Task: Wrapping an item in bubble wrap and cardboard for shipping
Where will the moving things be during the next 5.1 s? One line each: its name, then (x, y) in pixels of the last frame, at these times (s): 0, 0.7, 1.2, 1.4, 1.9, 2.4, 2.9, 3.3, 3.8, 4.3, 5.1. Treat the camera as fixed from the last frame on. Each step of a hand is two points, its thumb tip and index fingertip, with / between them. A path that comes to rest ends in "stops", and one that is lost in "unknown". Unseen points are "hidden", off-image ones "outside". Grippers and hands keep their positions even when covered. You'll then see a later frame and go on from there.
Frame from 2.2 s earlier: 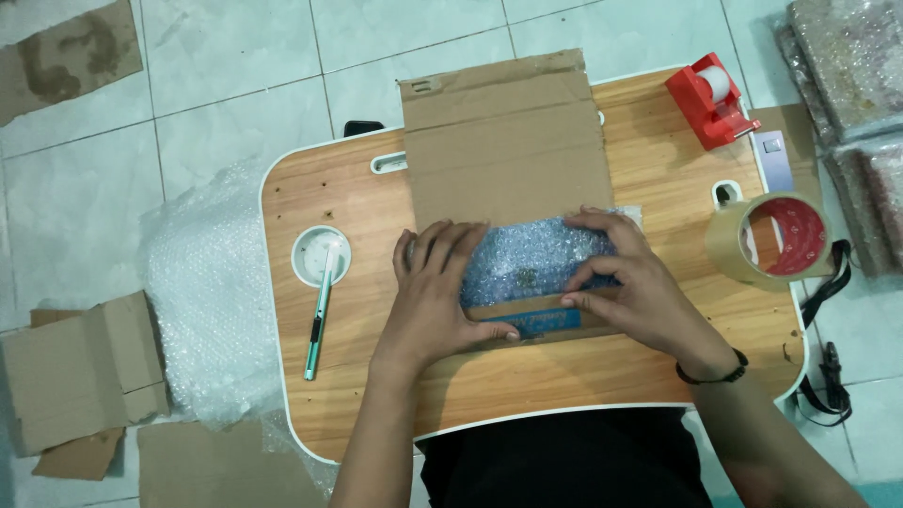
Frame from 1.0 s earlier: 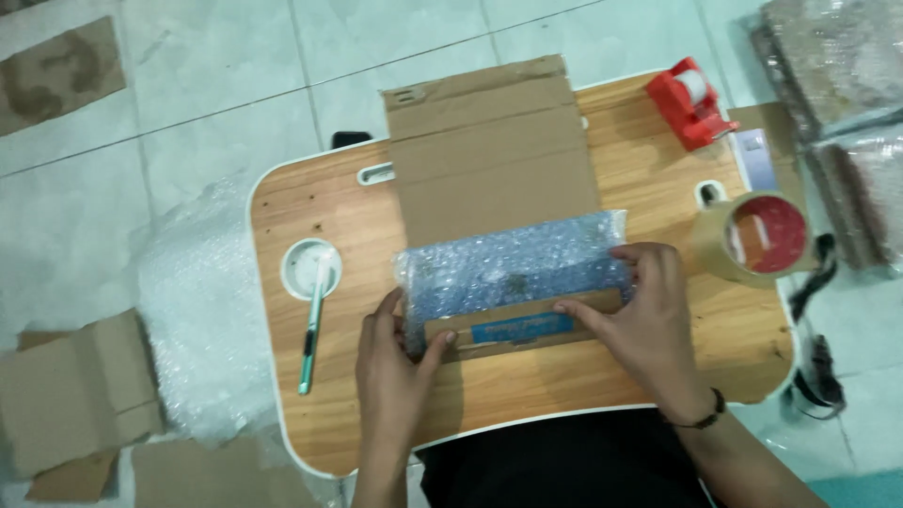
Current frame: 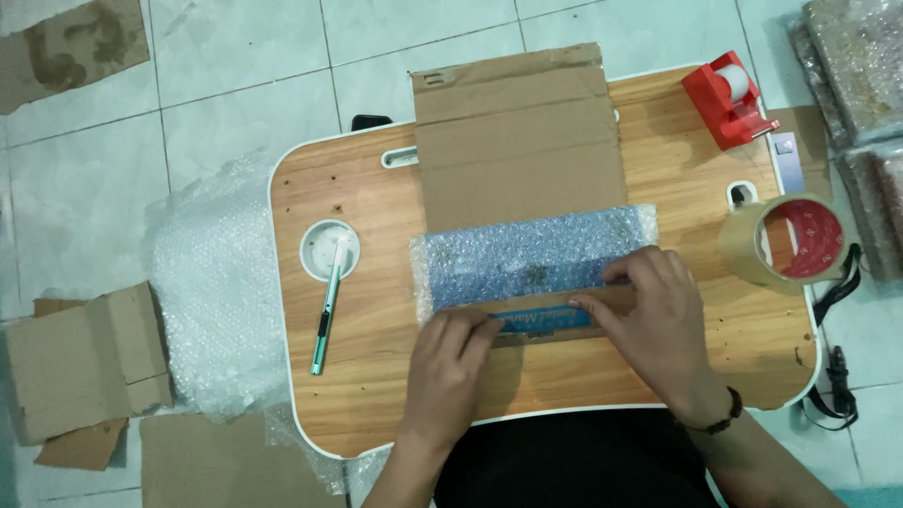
brown cardboard sheet with blue labels: (522, 175) (523, 178) (520, 177) (522, 174) (517, 173) (518, 170) (519, 172) (501, 172) (458, 239) (453, 240) (440, 240)
left hand: (489, 333)/(496, 318) (529, 346)/(543, 302) (548, 335)/(542, 280) (558, 332)/(541, 269) (543, 346)/(508, 266) (453, 182)/(380, 132) (455, 170)/(403, 121) (431, 172)/(422, 142) (421, 308)/(407, 284) (422, 310)/(412, 283) (400, 304)/(385, 274)
right hand: (573, 298)/(606, 281) (578, 329)/(563, 300) (560, 341)/(551, 281) (561, 333)/(552, 269) (558, 329)/(567, 260) (549, 327)/(562, 263) (554, 324)/(539, 281) (536, 328)/(532, 274) (530, 279)/(528, 229) (525, 283)/(514, 217) (507, 274)/(499, 248)

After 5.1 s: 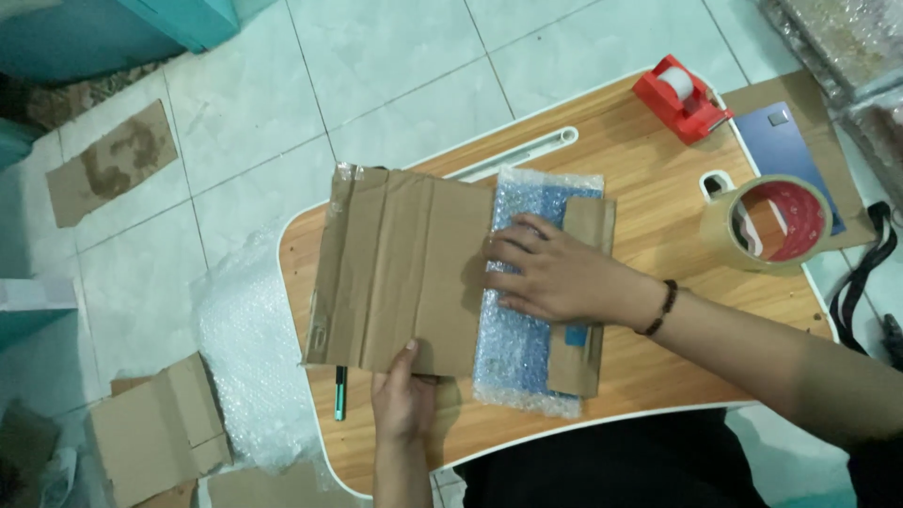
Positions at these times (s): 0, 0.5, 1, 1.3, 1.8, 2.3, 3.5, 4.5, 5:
brown cardboard sheet with blue labels: (435, 279) (429, 279) (427, 278) (424, 278) (427, 275) (429, 275) (436, 287) (449, 294) (444, 293)
left hand: (410, 345)/(395, 318) (406, 342)/(396, 313) (407, 341)/(395, 314) (403, 339)/(390, 312) (399, 334)/(394, 313) (405, 338)/(392, 314) (434, 354)/(428, 339) (391, 376)/(370, 332) (427, 358)/(424, 344)
right hand: (497, 303)/(487, 279) (529, 261)/(502, 252) (560, 294)/(547, 284) (570, 319)/(547, 295) (563, 345)/(553, 303) (549, 322)/(552, 254) (520, 312)/(513, 251) (503, 306)/(490, 251) (498, 300)/(495, 241)

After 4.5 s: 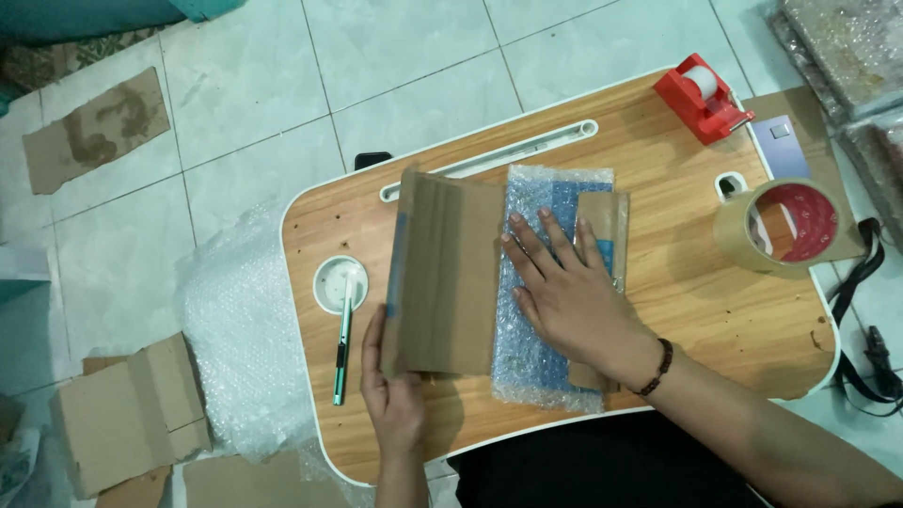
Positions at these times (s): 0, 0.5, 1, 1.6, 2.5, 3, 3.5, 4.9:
brown cardboard sheet with blue labels: (459, 277) (452, 276) (458, 305) (455, 307) (469, 298) (515, 297) (490, 296) (603, 281)
blue item in bubble wrap: (547, 289) (552, 289) (561, 286) (560, 288) (561, 286) (568, 289) (567, 299) (515, 178)
left hand: (394, 358)/(374, 312) (431, 341)/(426, 328) (470, 385)/(429, 352) (472, 388)/(450, 365) (519, 393)/(506, 382) (550, 388)/(497, 320) (523, 378)/(519, 338) (599, 387)/(585, 302)
right hand: (513, 292)/(504, 236) (508, 285)/(509, 225) (507, 268)/(505, 212) (505, 269)/(504, 210) (508, 270)/(502, 210) (498, 284)/(506, 213) (547, 275)/(523, 221) (602, 280)/(589, 247)

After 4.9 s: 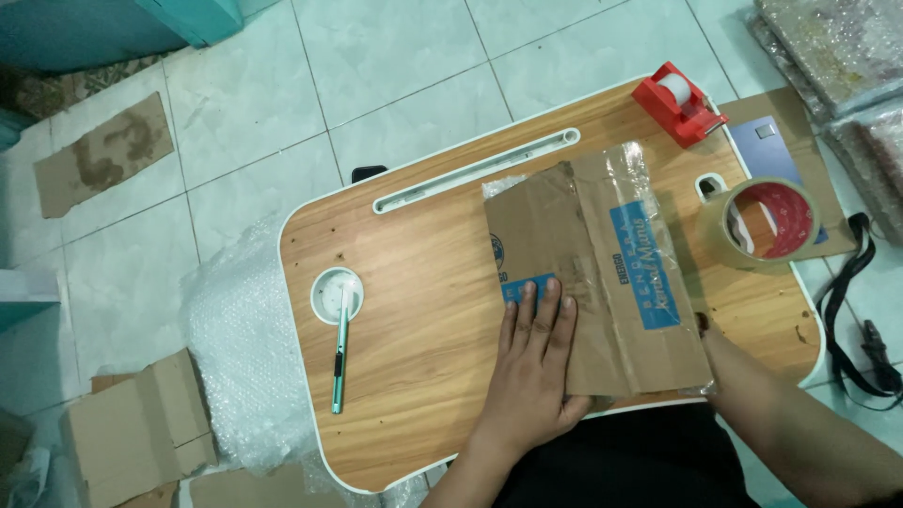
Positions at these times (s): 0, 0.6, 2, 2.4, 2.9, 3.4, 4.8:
brown cardboard sheet with blue labels: (593, 282) (598, 279) (578, 272) (575, 270) (571, 289) (480, 272) (491, 266)
blue item in bubble wrap: (502, 186) (505, 187) (537, 189) (536, 183) (545, 188) (555, 206) (381, 290)
left hand: (590, 385)/(571, 302) (592, 391)/(583, 299) (606, 312)/(607, 267) (613, 295)/(609, 257) (605, 324)/(603, 268) (461, 329)/(478, 277) (480, 234)/(460, 194)
right hand: (595, 282)/(580, 250) (648, 294)/(624, 265) (638, 316)/(639, 282) (633, 317)/(637, 288) (644, 284)/(645, 271) (573, 288)/(574, 269) (531, 200)/(509, 183)

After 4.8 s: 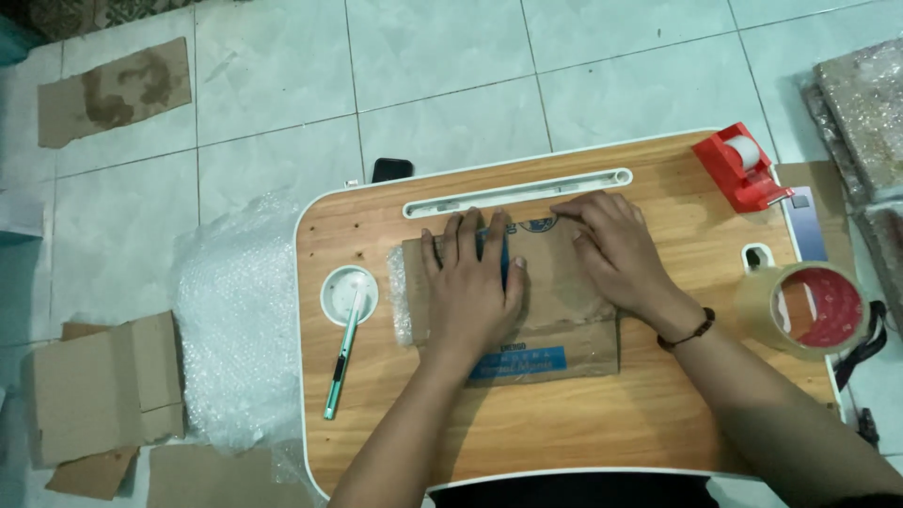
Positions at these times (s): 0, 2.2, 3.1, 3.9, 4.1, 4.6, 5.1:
brown cardboard sheet with blue labels: (519, 294) (507, 223) (517, 297) (524, 310) stops
blue item in bubble wrap: (399, 296) (507, 275) (507, 275) (610, 263) stops
left hand: (518, 260)/(502, 214) (300, 330)/(276, 303) (386, 283)/(431, 252) (442, 323)/(456, 272) (453, 340)/(498, 300) (507, 379)/(493, 277) (510, 384)/(488, 275)
right hand: (573, 233)/(554, 211) (786, 269)/(782, 206) (644, 234)/(608, 239) (591, 311)/(611, 266) (592, 312)/(621, 256) (598, 318)/(620, 261) (594, 306)/(610, 262)

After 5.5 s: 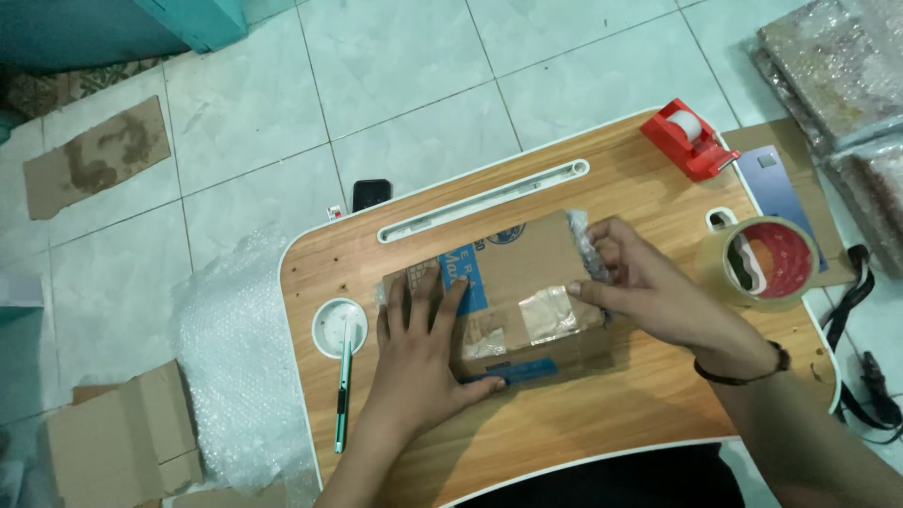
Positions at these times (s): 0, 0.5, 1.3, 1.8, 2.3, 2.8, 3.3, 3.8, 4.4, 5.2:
brown cardboard sheet with blue labels: (501, 301) (486, 318) (531, 327) (539, 338) (539, 341) (542, 346) (536, 356) (546, 352) (547, 356) (570, 366)
blue item in bubble wrap: (587, 248) (462, 273) (505, 220) (519, 223) (516, 224) (525, 227) (513, 235) (517, 227) (527, 245) (653, 464)
left hand: (502, 383)/(465, 281) (515, 397)/(489, 307) (495, 349)/(509, 328) (497, 347)/(504, 337) (501, 355)/(507, 345) (488, 358)/(499, 370) (475, 357)/(485, 323) (467, 363)/(469, 308) (515, 367)/(508, 342) (490, 375)/(508, 344)
right hand: (574, 288)/(583, 250) (537, 333)/(511, 273) (509, 330)/(582, 207) (542, 329)/(595, 217) (546, 326)/(587, 218) (549, 334)/(602, 225) (543, 357)/(600, 239) (549, 343)/(596, 230) (563, 353)/(584, 266) (652, 368)/(609, 338)

